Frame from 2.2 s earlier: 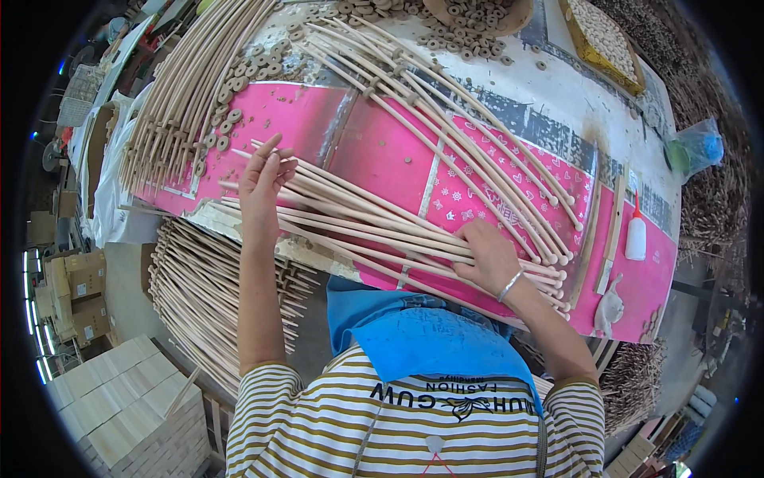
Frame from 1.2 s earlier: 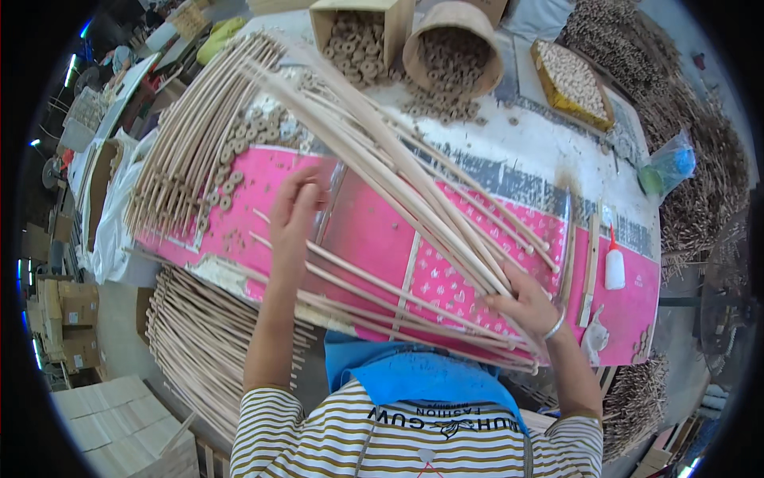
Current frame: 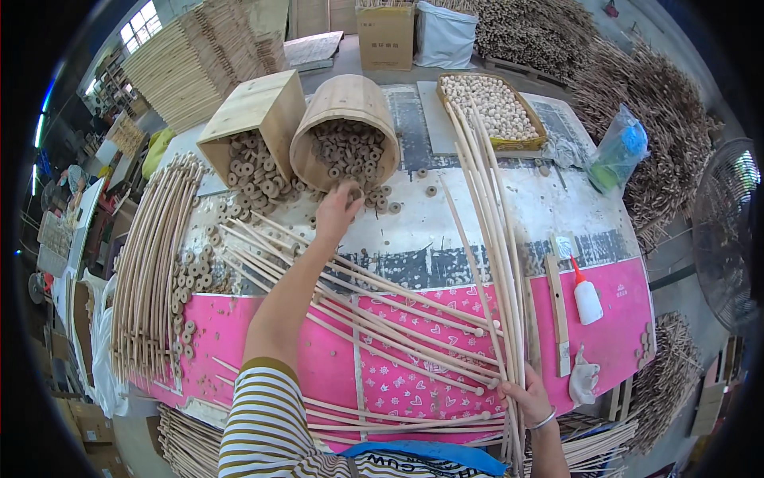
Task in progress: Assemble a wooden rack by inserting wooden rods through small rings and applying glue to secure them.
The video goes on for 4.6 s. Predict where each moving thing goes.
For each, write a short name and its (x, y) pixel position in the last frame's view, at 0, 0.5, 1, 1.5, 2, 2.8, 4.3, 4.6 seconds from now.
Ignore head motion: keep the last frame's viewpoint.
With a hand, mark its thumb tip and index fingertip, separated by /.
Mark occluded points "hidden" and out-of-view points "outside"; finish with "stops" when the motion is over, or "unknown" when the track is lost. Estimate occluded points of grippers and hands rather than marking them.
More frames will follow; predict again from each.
large bundle of wooden rods: (501, 275) (454, 269) (402, 282) (360, 287) (331, 283) (332, 265) (341, 299) (327, 281)
handful of small brown rings: (353, 194) (338, 196) (307, 230) (262, 257) (250, 279) (237, 279) (226, 291) (278, 299)
ball-tipped wooden rod: hidden hidden hidden hidden (295, 383) (272, 410) stops
left hand: (361, 201)/(353, 183) (328, 181)/(340, 184) (302, 210)/(310, 211) (251, 242)/(263, 239) (247, 251)/(260, 250) (219, 264)/(229, 258) (219, 268)/(227, 269) (281, 277)/(289, 274)
right hand: (503, 384)/(504, 366) (484, 393)/(482, 370) (457, 403)/(452, 383) (442, 403)/(439, 380) (423, 383)/(416, 356) (419, 352)/(418, 327) (424, 372)/(422, 355) (382, 339)/(382, 318)

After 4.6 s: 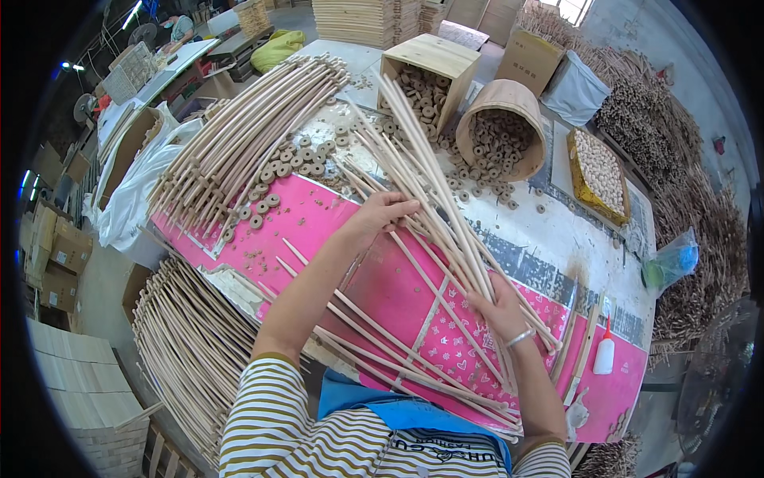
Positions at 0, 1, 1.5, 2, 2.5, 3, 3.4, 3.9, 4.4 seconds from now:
large bundle of wooden rods: (448, 227) (476, 196) (436, 208) (429, 208) (428, 209) (479, 179) (478, 174) (501, 208) (459, 257)
handful of small brown rings: (393, 220) (342, 174) (302, 158) (297, 162) (307, 168) (366, 206) (379, 212) (396, 220) (351, 182)
left hand: (412, 202)/(414, 205) (335, 161)/(344, 156) (290, 145)/(303, 141) (286, 140)/(301, 148) (303, 142)/(317, 150) (369, 188)/(377, 192) (407, 216)/(418, 205) (402, 204)/(412, 203) (346, 157)/(358, 161)
right hand: (470, 297)/(473, 281) (495, 277)/(502, 268) (484, 297)/(494, 286) (481, 298)/(492, 288) (478, 298)/(488, 286) (490, 252)/(499, 243) (492, 249)/(502, 229) (532, 297)/(535, 280) (513, 356)/(512, 349)

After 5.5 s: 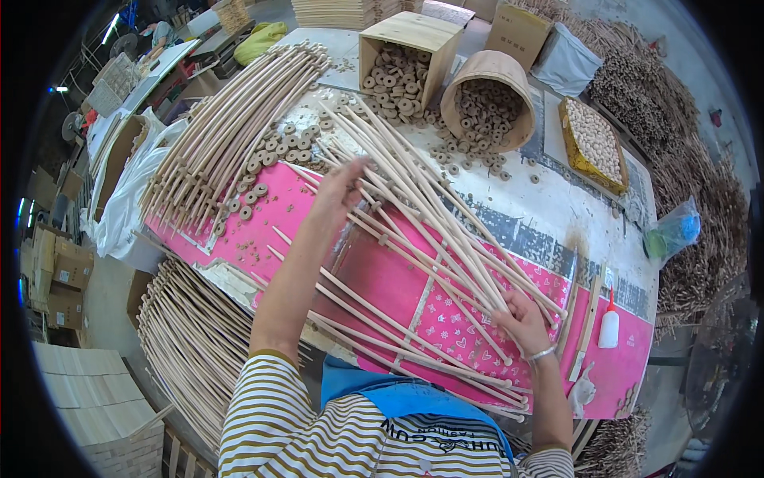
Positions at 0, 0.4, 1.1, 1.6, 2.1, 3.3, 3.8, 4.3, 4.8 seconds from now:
large bundle of wooden rods: (439, 227) (448, 187) (433, 229) (429, 237) (421, 233) (433, 245) (432, 251) (444, 225) (438, 253)
handful of small brown rings: (356, 185) (355, 198) (323, 164) (323, 162) (325, 172) (322, 167) (324, 167) hidden hidden
left hand: (360, 161)/(367, 162) (357, 184)/(365, 177) (317, 143)/(328, 137) (323, 146)/(326, 134) (330, 152)/(333, 147) (322, 158)/(323, 146) (322, 157)/(327, 147) (401, 182)/(402, 164) (307, 149)/(310, 135)
right hand: (493, 312)/(493, 303) (488, 251)/(496, 243) (492, 317)/(491, 308) (490, 326)/(491, 320) (479, 314)/(479, 307) (501, 339)/(499, 330) (500, 345)/(499, 336) (481, 288)/(480, 280) (499, 320)/(496, 307)

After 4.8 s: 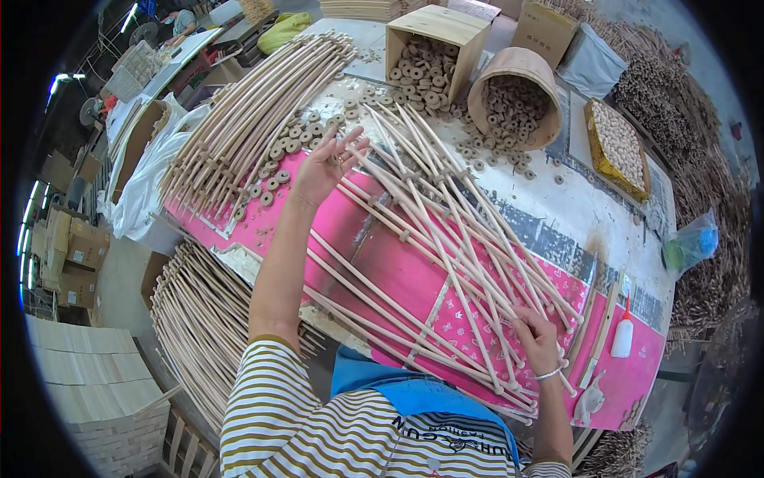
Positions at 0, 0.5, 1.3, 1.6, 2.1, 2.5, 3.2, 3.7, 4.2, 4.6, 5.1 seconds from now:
large bundle of wooden rods: (460, 249) (456, 265) (436, 280) (454, 235) (480, 248) (474, 251) hidden hidden hidden hidden hidden
small bundle of wooden rods: (412, 341) (412, 341) (412, 341) (412, 341) (412, 341) (405, 334) (484, 262) (584, 305) (580, 300) (577, 300) (571, 308)
left hand: (331, 138)/(335, 125) (353, 147)/(346, 130) (338, 141)/(351, 133) (446, 201)/(448, 194) (383, 325)/(404, 287) (367, 321)/(394, 308) (454, 244)/(489, 230) (505, 177)/(521, 166) (504, 173)/(513, 165) (503, 169)/(514, 163) (494, 169)/(508, 162)
right hand: (516, 321)/(513, 307) (507, 327)/(504, 315) (474, 321)/(471, 310) (476, 269)/(474, 261) (501, 301)/(511, 262) (444, 384)/(459, 345) (485, 385)/(496, 374) (534, 388)/(534, 379) (536, 381)/(533, 375) (532, 381)/(530, 372) (529, 375)/(524, 369)

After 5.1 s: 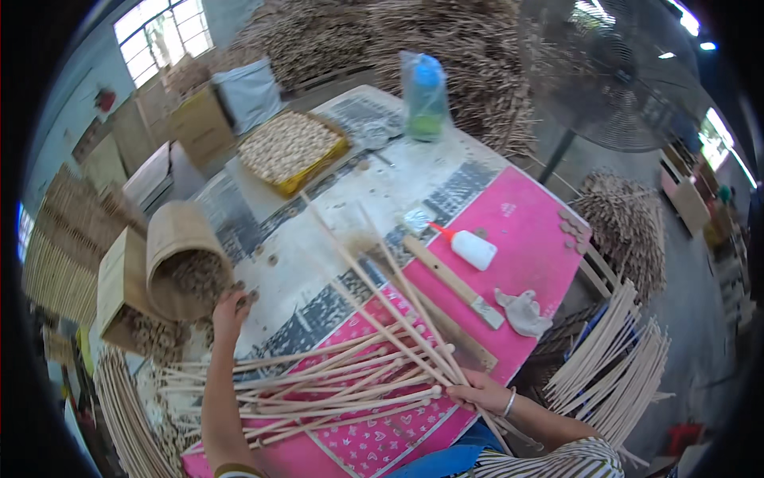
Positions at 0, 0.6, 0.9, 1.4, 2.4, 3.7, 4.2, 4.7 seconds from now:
small bundle of wooden rods: (400, 320) (401, 346) (341, 375) (308, 413) (289, 422) (267, 448) (290, 445) (296, 440)
handful of small brown rings: (243, 299) (199, 327) (197, 347) (198, 405) (194, 419) (194, 433) (184, 443) (184, 446)
ball-tipped wooden rod: hidden hidden hidden (312, 432) (297, 440) outside stops
left hand: (247, 311)/(245, 294) (186, 325)/(193, 316) (181, 350)/(189, 338) (177, 397)/(185, 389) (168, 413)/(181, 400) (179, 434)/(181, 426) (168, 441)/(170, 433) (167, 442)/(173, 438)
right hand: (448, 390)/(443, 387) (454, 405)/(452, 402) (456, 418)/(454, 416) (442, 427)/(435, 422) (418, 430)/(408, 423) (372, 427)/(367, 420) (405, 424)/(396, 416) (413, 421)/(407, 413)

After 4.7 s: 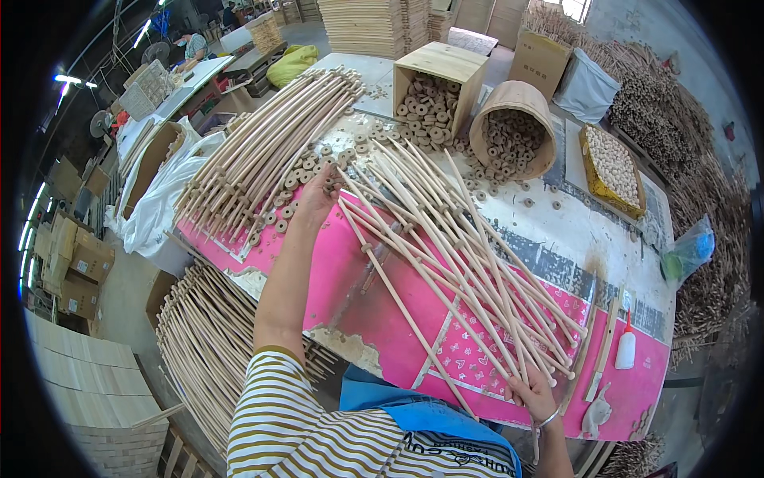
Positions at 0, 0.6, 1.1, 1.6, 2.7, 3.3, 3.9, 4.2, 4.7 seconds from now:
small bundle of wooden rods: (466, 293) (465, 296) (470, 274) (476, 260) (464, 283) (474, 257) (434, 298) (452, 276) hidden
handful of small brown rings: (333, 182) (335, 183) (368, 201) (349, 197) (343, 189) (356, 202) (347, 197) hidden hidden
left hand: (327, 162)/(334, 167) (334, 162)/(339, 167) (375, 178)/(382, 184) (349, 184)/(350, 174) (341, 168)/(348, 168) (352, 182)/(362, 176) (344, 174)/(356, 171) (384, 180)/(390, 173) (394, 246)/(400, 237)
right hand: (512, 378)/(508, 370) (511, 377)/(507, 369) (491, 345)/(487, 334) (503, 335)/(501, 322) (491, 366)/(488, 355) (503, 347)/(503, 323) (486, 373)/(484, 356) (491, 346)/(487, 327) (463, 331)/(465, 303)

